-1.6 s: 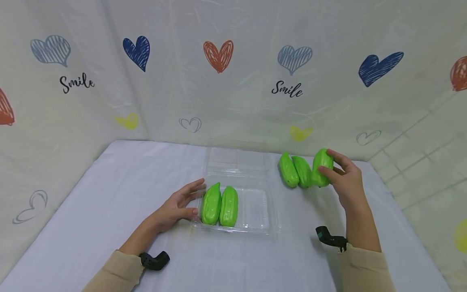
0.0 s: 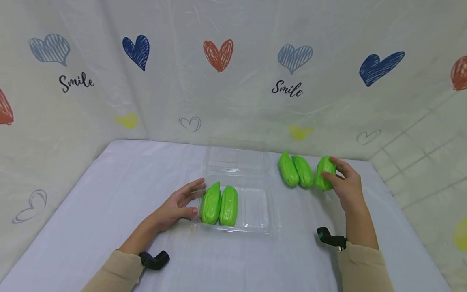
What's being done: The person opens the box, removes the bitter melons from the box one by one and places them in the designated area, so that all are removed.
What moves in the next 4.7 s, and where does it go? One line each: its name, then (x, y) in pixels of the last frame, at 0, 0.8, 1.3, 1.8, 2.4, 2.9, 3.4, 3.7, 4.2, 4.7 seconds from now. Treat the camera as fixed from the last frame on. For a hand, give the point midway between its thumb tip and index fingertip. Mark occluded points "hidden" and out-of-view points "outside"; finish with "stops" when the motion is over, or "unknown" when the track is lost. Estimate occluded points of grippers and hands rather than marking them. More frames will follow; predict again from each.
right hand: (334, 163) (334, 169) (331, 172) (330, 174) (329, 162) (310, 155) (288, 161) (278, 165) (268, 171) (261, 175)

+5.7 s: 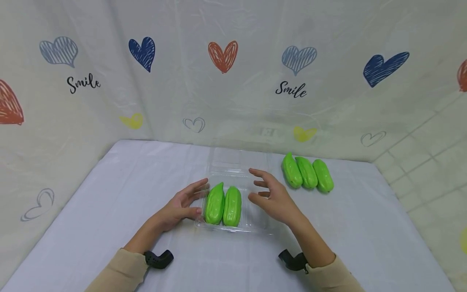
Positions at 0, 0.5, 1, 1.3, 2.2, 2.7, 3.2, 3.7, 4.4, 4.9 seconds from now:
green bitter melon: (232, 206) (232, 206) (232, 206) (232, 207) (236, 205) (239, 200) (248, 192) (257, 186) (276, 178) (286, 177)
right hand: (254, 184) (247, 191) (236, 203) (235, 207) (237, 211) (242, 203) (251, 197) (260, 190) (281, 181) (291, 179)

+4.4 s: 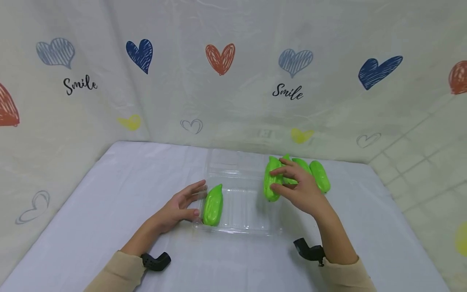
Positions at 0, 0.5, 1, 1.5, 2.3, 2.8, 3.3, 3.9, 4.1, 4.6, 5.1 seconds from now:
green bitter melon: (273, 179) (283, 178) (290, 181) (293, 184) (304, 191) (309, 196) (307, 200) (306, 202) (300, 205) stops
right hand: (278, 182) (288, 180) (294, 182) (298, 185) (306, 190) (309, 195) (308, 200) (307, 202) (307, 200) (303, 186) (286, 176)

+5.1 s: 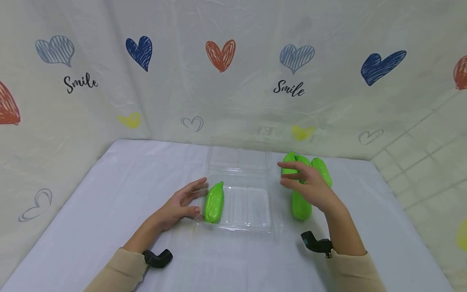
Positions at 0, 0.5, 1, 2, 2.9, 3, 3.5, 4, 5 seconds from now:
green bitter melon: (214, 203) (214, 203) (214, 203) (214, 203) (214, 203) (214, 203) (221, 204) (221, 203) (225, 199)
right hand: (287, 173) (271, 178) (259, 186) (237, 192) (221, 193) (221, 193) (222, 195) (221, 203) (226, 200)

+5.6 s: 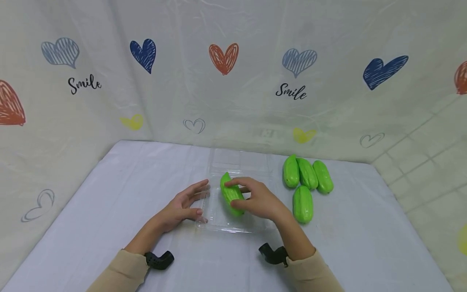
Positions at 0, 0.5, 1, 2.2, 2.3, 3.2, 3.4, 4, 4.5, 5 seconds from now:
green bitter melon: (232, 195) (238, 190) (242, 187) (249, 183) (248, 183) (246, 185) (245, 187) (250, 188) (256, 187) (267, 189)
right hand: (234, 195) (240, 191) (244, 188) (252, 184) (252, 184) (249, 185) (248, 188) (253, 189) (260, 188) (271, 189)

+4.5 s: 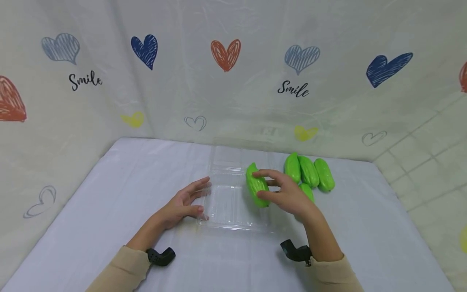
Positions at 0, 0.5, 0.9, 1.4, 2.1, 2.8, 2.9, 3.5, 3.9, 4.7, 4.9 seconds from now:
green bitter melon: (258, 185) (269, 187) (275, 183) (281, 181) (284, 182) (306, 176) (310, 175) (324, 181) (326, 187) (328, 198) (328, 201)
right hand: (261, 186) (273, 187) (280, 183) (285, 181) (289, 181) (311, 173) (315, 172) (328, 176) (329, 183) (330, 194) (329, 198)

